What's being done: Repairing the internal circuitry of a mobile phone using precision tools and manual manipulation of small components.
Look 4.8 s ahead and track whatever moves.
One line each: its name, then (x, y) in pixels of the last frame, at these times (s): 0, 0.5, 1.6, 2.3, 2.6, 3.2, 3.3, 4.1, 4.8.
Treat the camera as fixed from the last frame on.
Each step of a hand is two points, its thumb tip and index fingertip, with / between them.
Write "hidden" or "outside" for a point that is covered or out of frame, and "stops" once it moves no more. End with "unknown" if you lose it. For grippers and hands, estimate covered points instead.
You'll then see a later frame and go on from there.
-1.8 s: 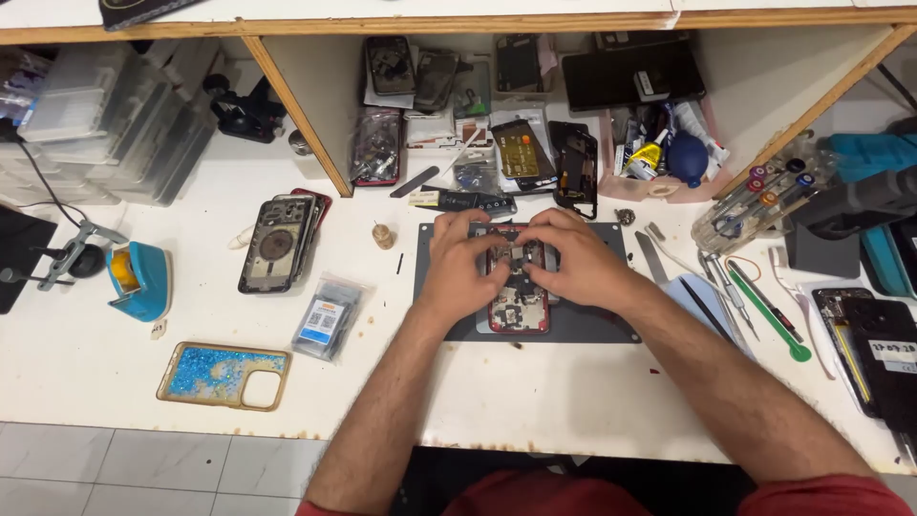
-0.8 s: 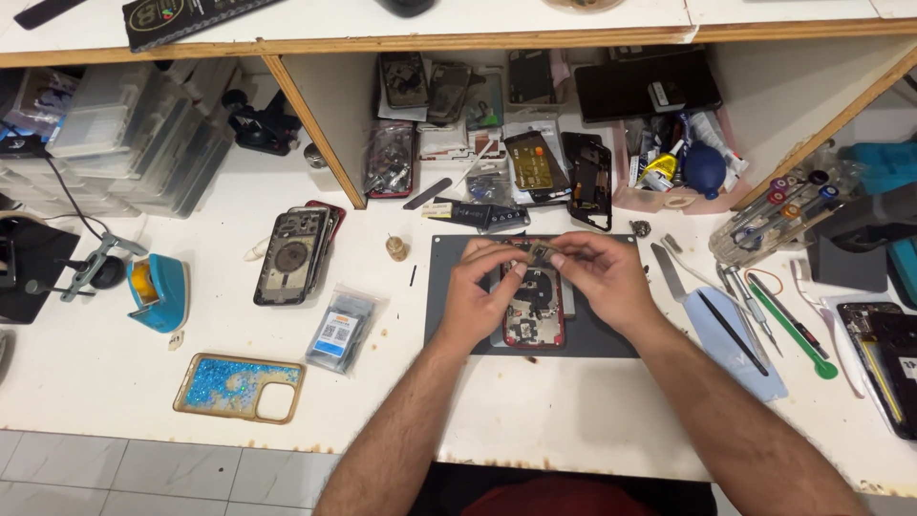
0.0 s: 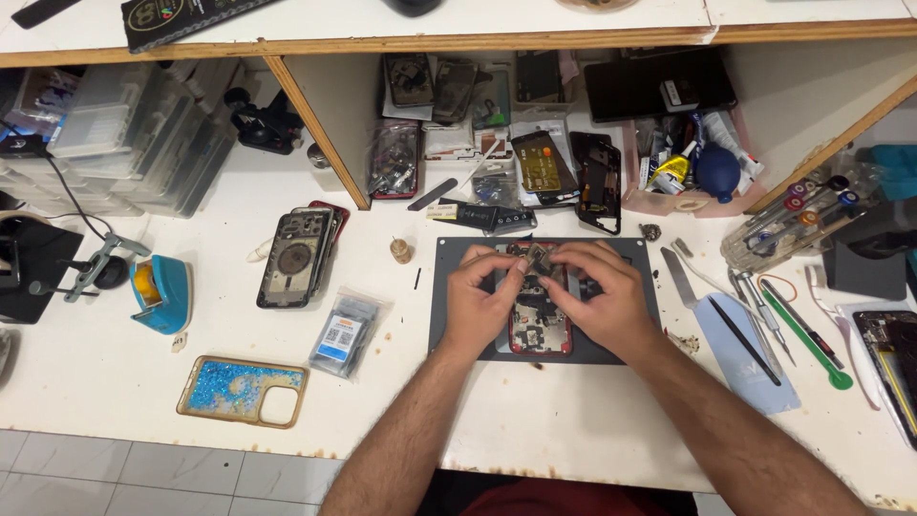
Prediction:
triple-lens phone camera module: (539, 262) (541, 265) (545, 261) (544, 263) (545, 263) (555, 256) (563, 256) (571, 257) (561, 264)
left hand: (522, 264)/(523, 265) (542, 278)/(535, 260) (545, 279)/(541, 239) (538, 275)/(536, 237) (536, 275)/(534, 238) (536, 274)/(528, 236) (532, 272)/(523, 235) (572, 309)/(570, 278) (552, 293)/(541, 266)
right hand: (543, 278)/(550, 256) (550, 283)/(558, 256) (551, 280)/(553, 258) (551, 276)/(554, 256) (552, 276)/(557, 257) (566, 264)/(572, 250) (573, 260)/(575, 255) (586, 257)/(584, 262) (580, 263)/(574, 274)

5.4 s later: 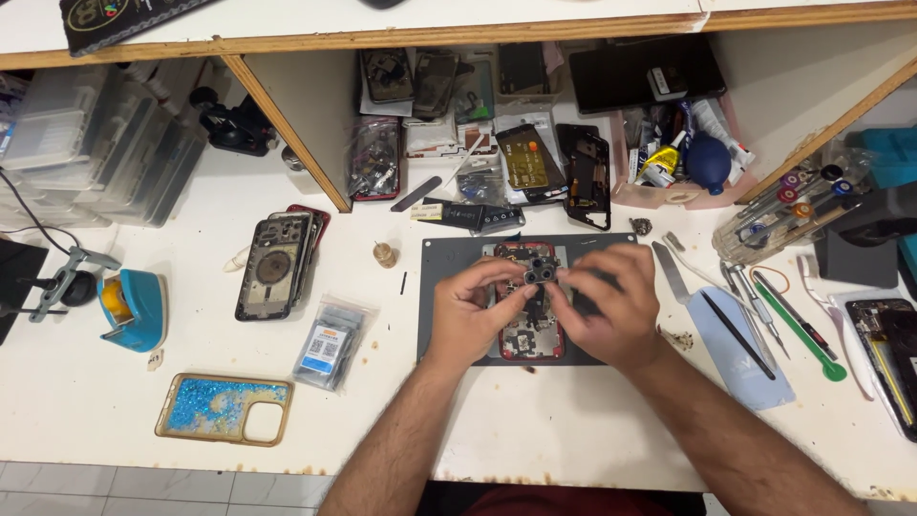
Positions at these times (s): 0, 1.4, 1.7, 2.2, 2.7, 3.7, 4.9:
triple-lens phone camera module: (540, 269) (608, 244) (593, 243) (584, 243) (576, 242) (515, 257) (517, 258)
left hand: (534, 292)/(524, 269) (513, 279)/(519, 269) (512, 279)/(518, 270) (510, 281)/(517, 270) (510, 281)/(516, 272) (512, 270)/(502, 243) (513, 270)/(503, 243)
right hand: (553, 279)/(556, 274) (609, 264)/(635, 233) (596, 260)/(618, 237) (584, 258)/(605, 240) (577, 256)/(596, 239) (534, 266)/(524, 251) (534, 275)/(524, 233)

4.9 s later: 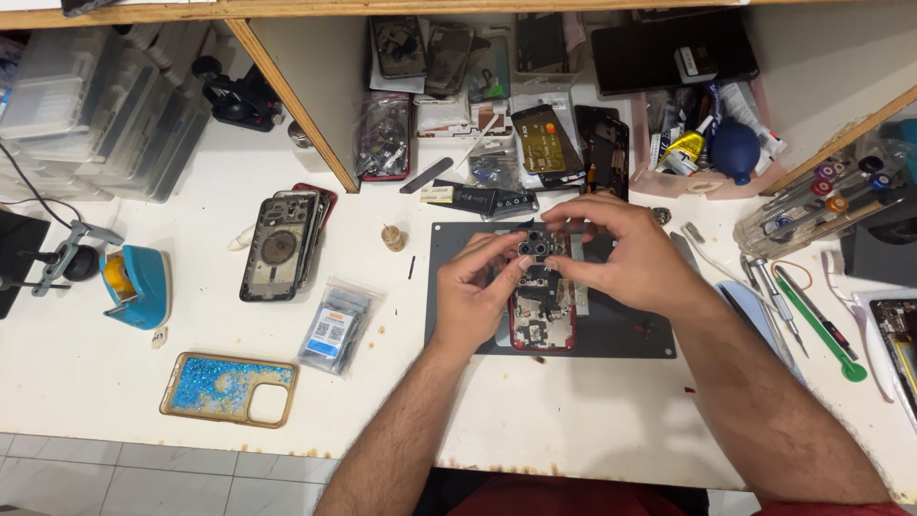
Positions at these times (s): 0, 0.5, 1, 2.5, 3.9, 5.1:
right hand: (552, 264)/(545, 220) (543, 261)/(536, 226) (550, 247)/(552, 213) (552, 258)/(542, 223) (556, 260)/(545, 223) (761, 321)/(752, 324)

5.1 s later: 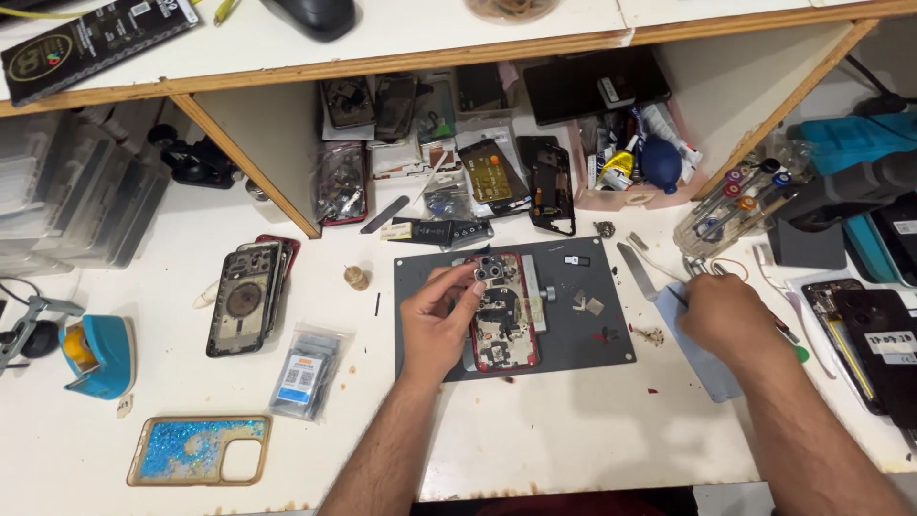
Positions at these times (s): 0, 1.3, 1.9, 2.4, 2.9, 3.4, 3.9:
triple-lens phone camera module: (490, 268) (485, 267) (488, 273) (495, 273) (505, 284) stops
black precision tweezers: (702, 325) (609, 271) (531, 293) (553, 264) (559, 260) (586, 270) (547, 315)
left hand: (482, 287)/(477, 264) (475, 278)/(469, 259) (479, 281)/(476, 260) (487, 287)/(483, 269) (492, 298)/(495, 274) stops
right hand: (706, 317)/(699, 321) (593, 258)/(572, 248) (502, 289)/(495, 290) (512, 282)/(522, 273) (525, 290)/(528, 270) (627, 253)/(567, 219) (521, 301)/(517, 285)

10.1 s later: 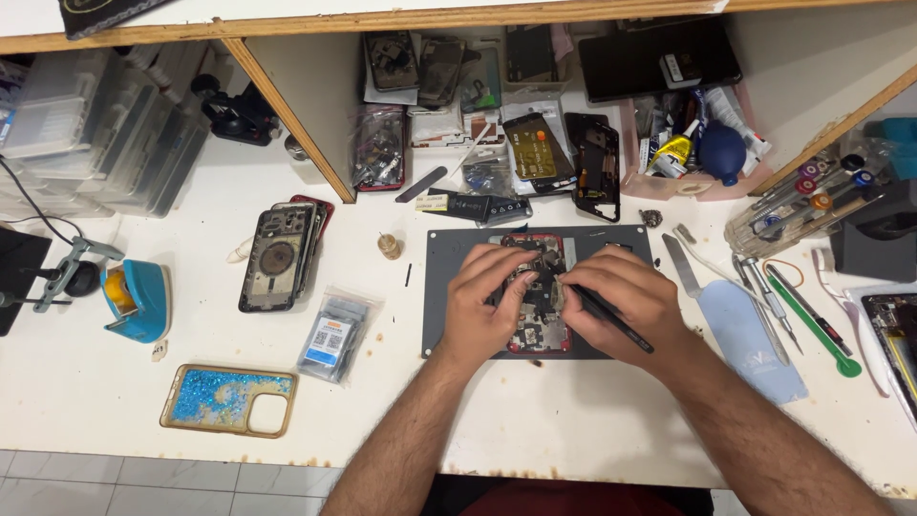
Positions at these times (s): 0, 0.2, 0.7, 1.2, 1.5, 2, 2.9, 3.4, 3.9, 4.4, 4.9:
black precision tweezers: (603, 310) (603, 310) (604, 308) (610, 305) (604, 310) (604, 310) (621, 283) stops
right hand: (562, 282)/(557, 282) (564, 283)/(559, 282) (562, 281)/(556, 282) (571, 277)/(566, 276) (564, 283)/(556, 284) (564, 285)/(557, 284) (588, 253)/(576, 248) (572, 264)/(572, 252) stops

